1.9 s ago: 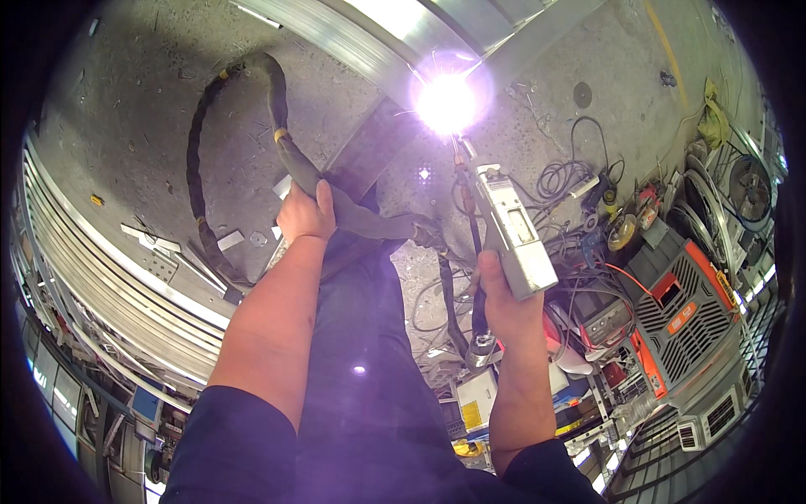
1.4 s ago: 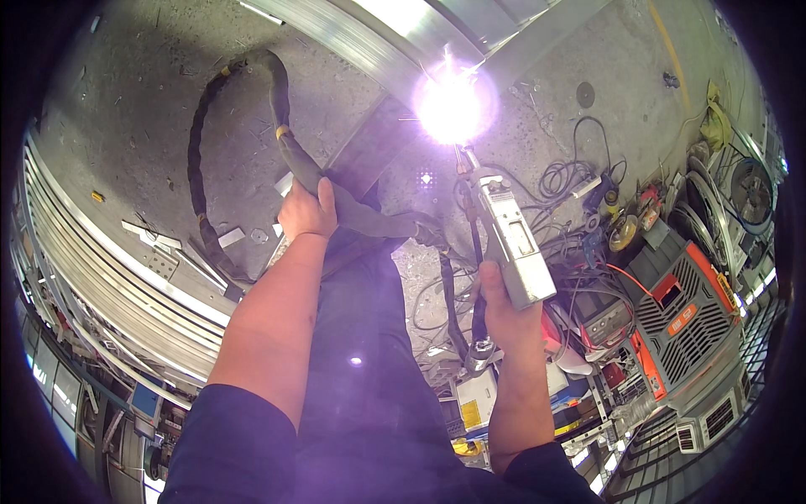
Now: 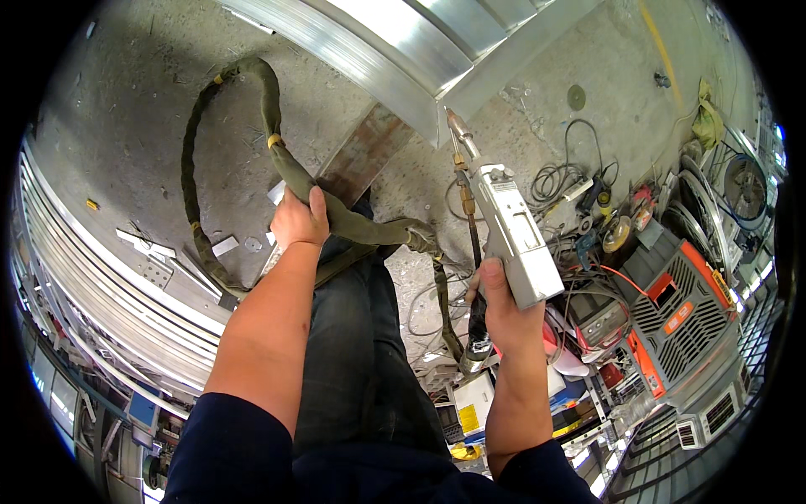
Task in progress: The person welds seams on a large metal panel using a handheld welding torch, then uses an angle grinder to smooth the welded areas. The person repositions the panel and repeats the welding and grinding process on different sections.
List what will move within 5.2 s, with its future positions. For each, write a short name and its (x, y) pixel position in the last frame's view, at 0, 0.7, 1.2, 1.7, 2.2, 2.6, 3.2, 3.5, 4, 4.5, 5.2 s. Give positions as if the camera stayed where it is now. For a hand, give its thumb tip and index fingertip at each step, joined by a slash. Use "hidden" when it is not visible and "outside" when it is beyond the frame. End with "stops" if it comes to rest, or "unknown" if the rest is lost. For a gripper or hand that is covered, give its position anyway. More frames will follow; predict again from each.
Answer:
silver handheld welding torch: (511, 237) (505, 223) (504, 230) (501, 244) (499, 259) (514, 266) (512, 224) (512, 223) (513, 225) (508, 238) (501, 256)
right hand: (480, 262)/(486, 249) (473, 249)/(478, 244) (482, 251)/(480, 253) (472, 269)/(476, 263) (468, 286)/(473, 282) (491, 291)/(492, 275) (486, 248)/(486, 241) (483, 248)/(485, 241) (495, 244)/(486, 252) (490, 257)/(480, 270) (470, 282)/(473, 277)

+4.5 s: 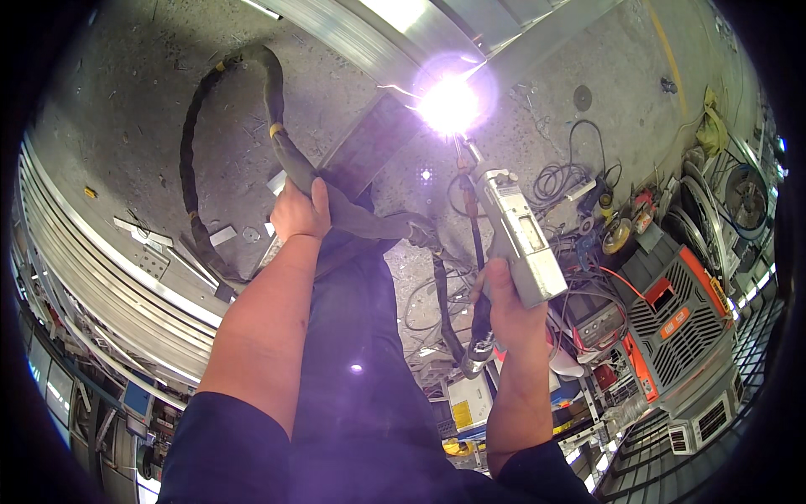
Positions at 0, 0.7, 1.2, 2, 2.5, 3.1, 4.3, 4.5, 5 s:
silver handheld welding torch: (516, 238) (507, 256) (503, 273) (659, 303) (722, 257) (768, 168) hidden hidden hidden
green sleeved torch cable: (276, 131) (277, 131) (279, 129) (421, 152) (646, 13) stops
right hand: (497, 257)/(486, 270) (475, 281)/(477, 276) (477, 301)/(483, 292) (641, 319)/(627, 331) (718, 271)/(710, 269) (768, 182)/(762, 167) unknown

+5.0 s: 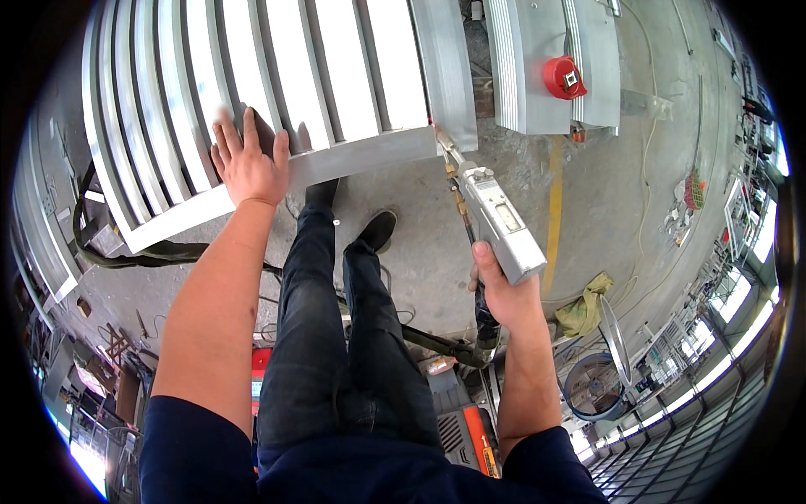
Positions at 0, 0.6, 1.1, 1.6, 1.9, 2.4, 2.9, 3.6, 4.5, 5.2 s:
silver handheld welding torch: (499, 222) (498, 225) (498, 237) (496, 246) (504, 248) (498, 224) (496, 223) (497, 237) (509, 242) (501, 225)
right hand: (476, 244)/(480, 237) (478, 246)/(480, 240) (478, 256)/(479, 257) (476, 267)/(477, 267) (481, 272)/(483, 259) (474, 247)/(479, 237) (475, 243)/(477, 241) (474, 259)/(477, 253) (486, 265)/(486, 262) (480, 245)/(482, 240)

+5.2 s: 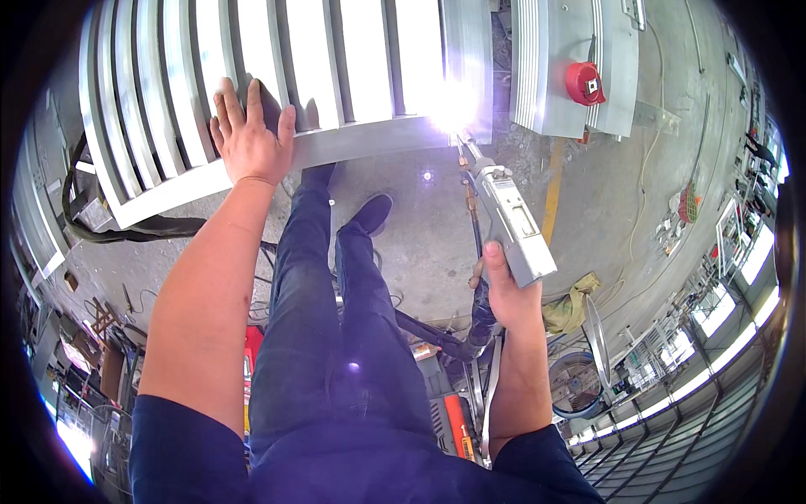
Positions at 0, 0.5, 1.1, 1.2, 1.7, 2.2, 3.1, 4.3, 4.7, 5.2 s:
silver handheld welding torch: (510, 224) (510, 228) (506, 242) (506, 245) (486, 296) (490, 327) (525, 202) (74, 356) hidden hidden
green sleeved torch cable: (155, 228) (155, 228) (155, 228) (155, 228) (155, 228) (155, 228) (155, 228) (107, 178) (163, 262) (197, 289)
right hand: (489, 243)/(488, 237) (487, 246)/(486, 245) (483, 262)/(482, 260) (482, 263)/(482, 262) (458, 317)/(464, 313) (471, 338)/(471, 338) (510, 222)/(512, 213) (86, 372)/(85, 352) unknown

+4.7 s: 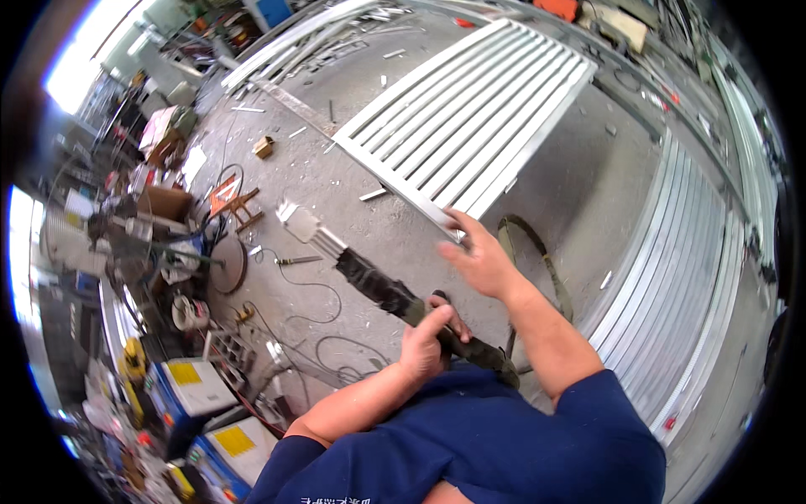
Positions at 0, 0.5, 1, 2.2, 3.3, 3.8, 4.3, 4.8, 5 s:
silver handheld welding torch: (306, 228) (422, 134) (466, 81) (415, 71) (284, 239) (230, 409) (160, 422) (197, 440) (209, 443)
green sleeved torch cable: (497, 363) (427, 377) (384, 343) (228, 342) (185, 267) (283, 291) (237, 344) (265, 353) (320, 375)
left hand: (444, 308)/(447, 309) (433, 183)/(427, 193) (423, 70)/(418, 82) (416, 61)/(410, 59) (292, 228)/(289, 218) (199, 356)/(201, 352) (200, 386)/(213, 389) (279, 348)/(293, 344) (268, 365)/(282, 363)
right hand: (446, 260)/(453, 224) (467, 369)/(445, 372) (412, 433)/(435, 419) (70, 206)/(71, 208) (145, 301)/(148, 303) (185, 345)/(192, 349) (162, 416)/(163, 414) (196, 437)/(196, 434) (207, 440)/(205, 434)

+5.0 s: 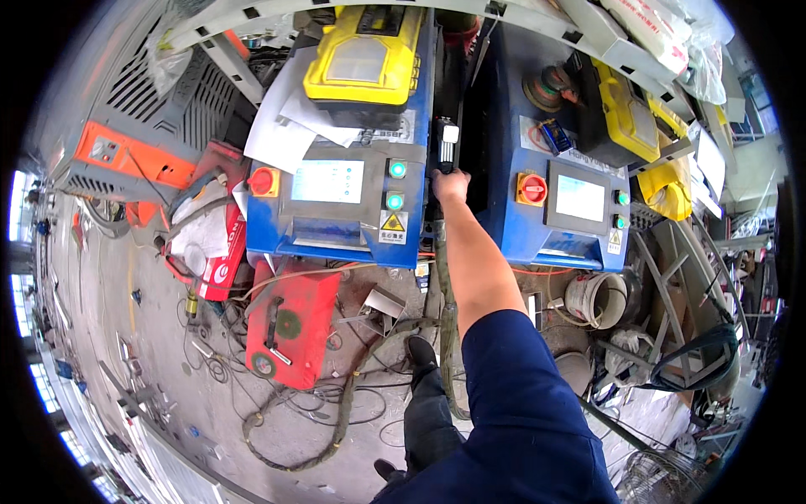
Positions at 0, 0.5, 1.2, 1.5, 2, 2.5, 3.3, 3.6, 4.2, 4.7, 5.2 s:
green sleeved torch cable: (378, 346) (358, 361) stops
left hand: (348, 488)/(341, 486) (337, 494)/(328, 490) outside outside outside (469, 502)/(478, 495) outside outside outside outside outside
right hand: (441, 171)/(457, 170) (439, 168)/(462, 170) (448, 433)/(458, 434) (402, 470)/(419, 466) (343, 447)/(353, 433) (315, 456)/(320, 442) (320, 480)/(324, 469) (335, 489)/(336, 477) (288, 469)/(292, 457) outside/(387, 503) outside/(346, 499)

